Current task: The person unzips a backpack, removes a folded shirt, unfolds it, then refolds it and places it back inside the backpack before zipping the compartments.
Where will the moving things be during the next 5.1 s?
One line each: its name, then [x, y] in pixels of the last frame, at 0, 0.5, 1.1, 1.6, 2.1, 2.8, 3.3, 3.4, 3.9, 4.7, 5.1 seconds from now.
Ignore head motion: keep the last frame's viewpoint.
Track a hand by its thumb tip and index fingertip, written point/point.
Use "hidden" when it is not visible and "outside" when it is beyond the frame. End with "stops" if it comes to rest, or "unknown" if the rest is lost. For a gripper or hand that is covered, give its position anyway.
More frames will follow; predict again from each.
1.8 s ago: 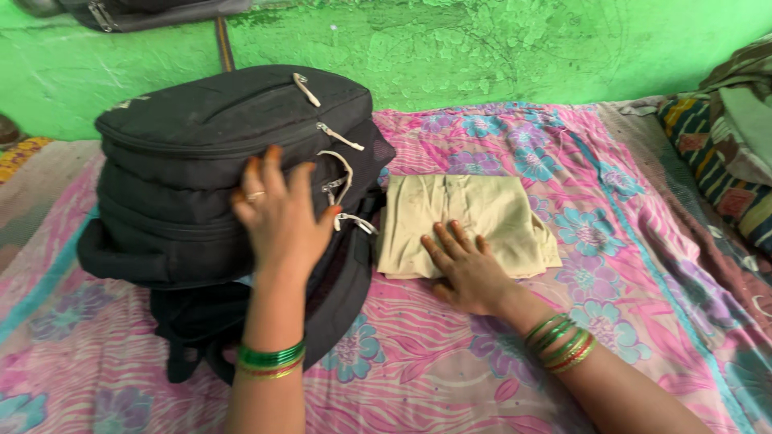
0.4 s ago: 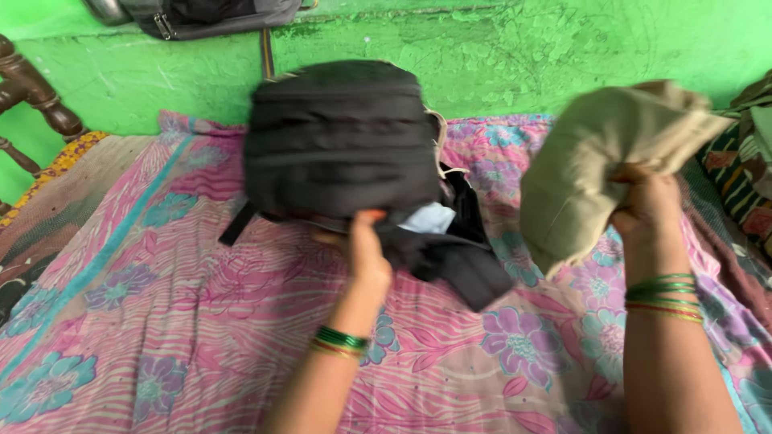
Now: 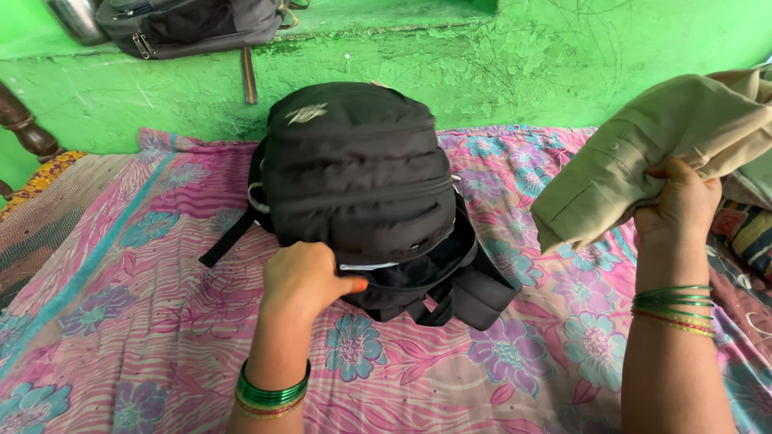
black backpack: [359, 193] [359, 189] [353, 171] [334, 161] [338, 174] [295, 159] [298, 165] [299, 163] [310, 168] [316, 173] [322, 180]
folded beige shirt: [645, 147] [637, 148] [491, 180] [401, 223] [404, 236] [396, 221] [393, 220] [396, 220] [397, 232] [410, 205] [406, 233]
left hand: [362, 289]/[328, 273] [396, 261]/[393, 240] [378, 158]/[369, 108] [357, 134]/[342, 78] [364, 162]/[331, 99] [295, 158]/[280, 166] [306, 161]/[302, 171] [305, 165]/[296, 174] [335, 172]/[321, 174] [358, 182]/[355, 163] [375, 208]/[370, 193]
right hand: [658, 166]/[683, 128] [642, 163]/[664, 124] [490, 182]/[499, 170] [354, 206]/[356, 195] [352, 224]/[348, 203] [336, 212]/[335, 198] [330, 201]/[341, 169] [336, 197]/[351, 167] [353, 191]/[367, 171] [361, 217]/[364, 206] [353, 275]/[343, 245]

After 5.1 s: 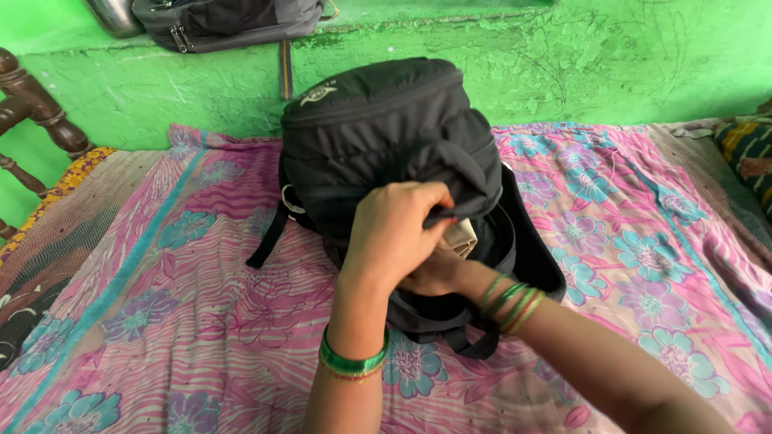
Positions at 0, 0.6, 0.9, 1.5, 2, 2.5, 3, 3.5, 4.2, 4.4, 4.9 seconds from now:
black backpack: [398, 187] [398, 194] [404, 202] [407, 207] [417, 209] [408, 208] [445, 226] [456, 234] [456, 234] [445, 234] [448, 223]
folded beige shirt: [456, 239] [456, 256] [419, 274] hidden hidden hidden hidden hidden hidden hidden hidden
left hand: [450, 217]/[446, 201] [456, 249]/[440, 233] [451, 177]/[418, 145] [501, 271]/[469, 179] [530, 328]/[484, 279] [370, 151]/[332, 123] [406, 208]/[362, 163] [383, 183]/[306, 134] [378, 188]/[351, 155] [340, 215]/[323, 202] [373, 252]/[358, 182]
right hand: [401, 282]/[389, 250] [416, 280]/[411, 261] [445, 300]/[434, 276] [519, 171]/[509, 163] [502, 115]/[504, 75] [455, 161]/[462, 131] [515, 140]/[526, 118] [553, 130]/[601, 71] [565, 158]/[543, 159] [511, 191]/[504, 176] [508, 191]/[505, 178]

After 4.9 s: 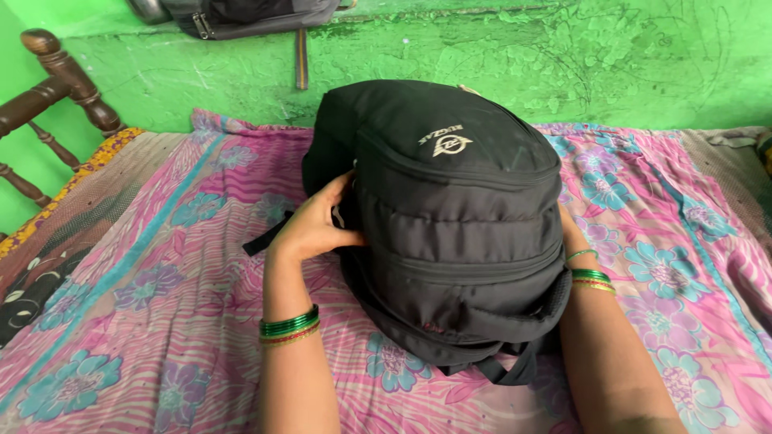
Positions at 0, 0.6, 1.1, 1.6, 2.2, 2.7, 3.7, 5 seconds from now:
black backpack: [446, 217] [440, 222] [446, 224] [448, 219] [452, 214] [417, 218] [415, 228] [426, 243]
left hand: [365, 241]/[357, 170] [332, 252]/[325, 220] [335, 253]/[326, 236] [453, 229]/[435, 173] [552, 284]/[547, 253] [416, 262]/[408, 245] [465, 283]/[452, 263] [520, 301]/[504, 289]
right hand: [520, 188]/[520, 175] [541, 176]/[544, 177] [582, 211]/[580, 206] [627, 184]/[624, 169] [564, 228]/[554, 217] [551, 204]/[529, 199] [529, 293]/[527, 287] [500, 377]/[503, 368]

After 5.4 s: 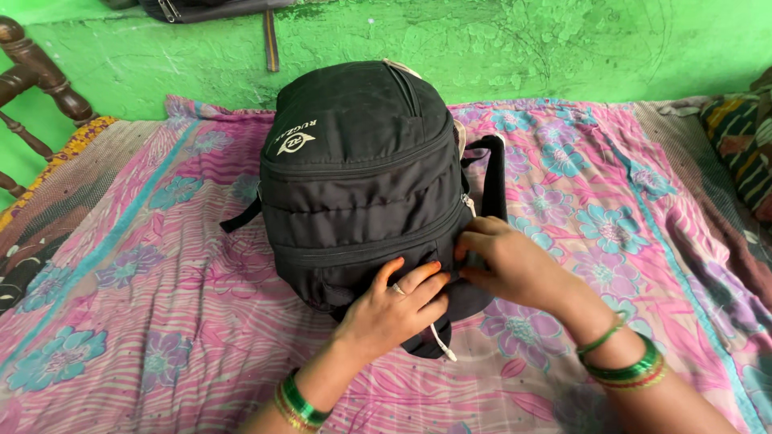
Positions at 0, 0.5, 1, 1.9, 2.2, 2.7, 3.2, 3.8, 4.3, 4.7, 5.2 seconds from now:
black backpack: [368, 199] [369, 198] [367, 193] [374, 193] [373, 191] [362, 193] [351, 176] [385, 163] [377, 174] [385, 182] [392, 185]
small red packet: hidden hidden hidden hidden hidden hidden hidden hidden hidden [267, 181] [274, 194]
left hand: [432, 305]/[438, 295] [435, 316]/[442, 306] [423, 295]/[426, 282] [443, 278]/[421, 270] [413, 293]/[403, 291] [332, 316]/[326, 303] [296, 293]/[288, 289] [306, 207]/[304, 203] [257, 181]/[241, 178] [254, 192]/[245, 177] [290, 163]/[289, 154]
right hand: [468, 269]/[467, 256] [456, 296]/[452, 270] [448, 279]/[456, 264] [453, 266]/[461, 245] [466, 259]/[457, 241] [450, 286]/[445, 274] [381, 284]/[362, 265] [432, 231]/[432, 222] [420, 270]/[427, 251] [420, 277]/[426, 258] [407, 282]/[417, 266]

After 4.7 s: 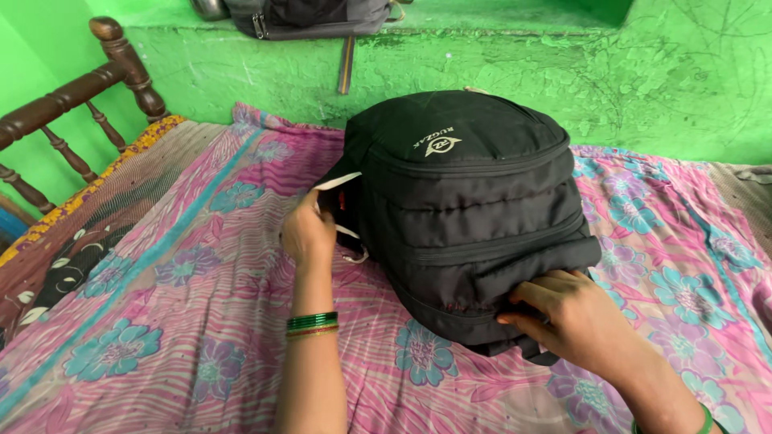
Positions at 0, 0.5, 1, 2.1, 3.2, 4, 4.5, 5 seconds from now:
black backpack: [468, 217] [468, 219] [474, 220] [472, 222] [472, 222] [474, 226] [466, 224] [450, 225]
small red packet: [341, 200] [347, 214] [353, 229] [424, 188] [542, 220] [352, 210] hidden hidden
left hand: [328, 210]/[321, 194] [360, 184]/[359, 175] [349, 212]/[364, 203] [403, 192]/[411, 166] [547, 235]/[531, 206] [346, 209]/[341, 201] [352, 209]/[351, 201] [345, 201]/[358, 204]
right hand: [507, 323]/[515, 303] [493, 326]/[505, 311] [491, 332]/[506, 313] [514, 323]/[525, 304] [563, 249]/[560, 235] [549, 259]/[560, 231] [539, 267]/[549, 239] [611, 201]/[597, 183]

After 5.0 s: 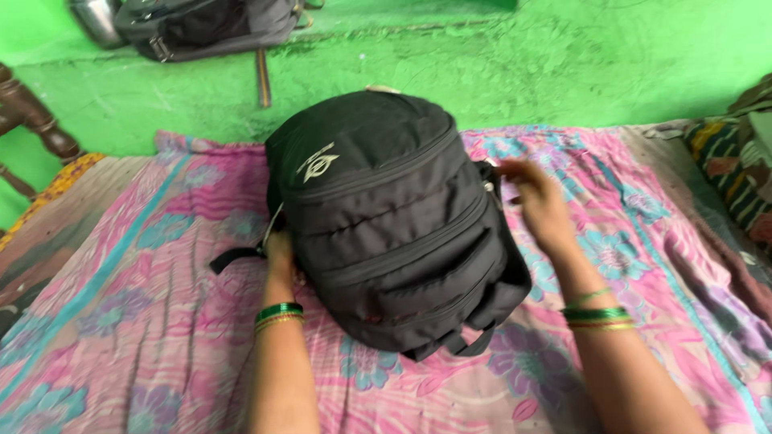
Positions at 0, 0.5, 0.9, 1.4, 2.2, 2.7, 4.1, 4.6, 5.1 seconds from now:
black backpack: [392, 223] [388, 220] [395, 217] [388, 212] [389, 234] [391, 227] [374, 224] stops
left hand: [278, 217]/[295, 217] [270, 193]/[297, 190] [331, 163]/[293, 155] [334, 190]/[303, 139] [337, 177]/[332, 168] [280, 168]/[277, 156] [356, 178]/[353, 143] [387, 177]/[389, 165] [240, 216]/[230, 197]
right hand: [519, 180]/[504, 165] [492, 198]/[497, 194] [420, 257]/[428, 252] [328, 311]/[327, 299] [447, 152]/[439, 144] [430, 109]/[424, 104] [403, 169]/[414, 170] [439, 146]/[442, 143] [408, 194]/[409, 100]

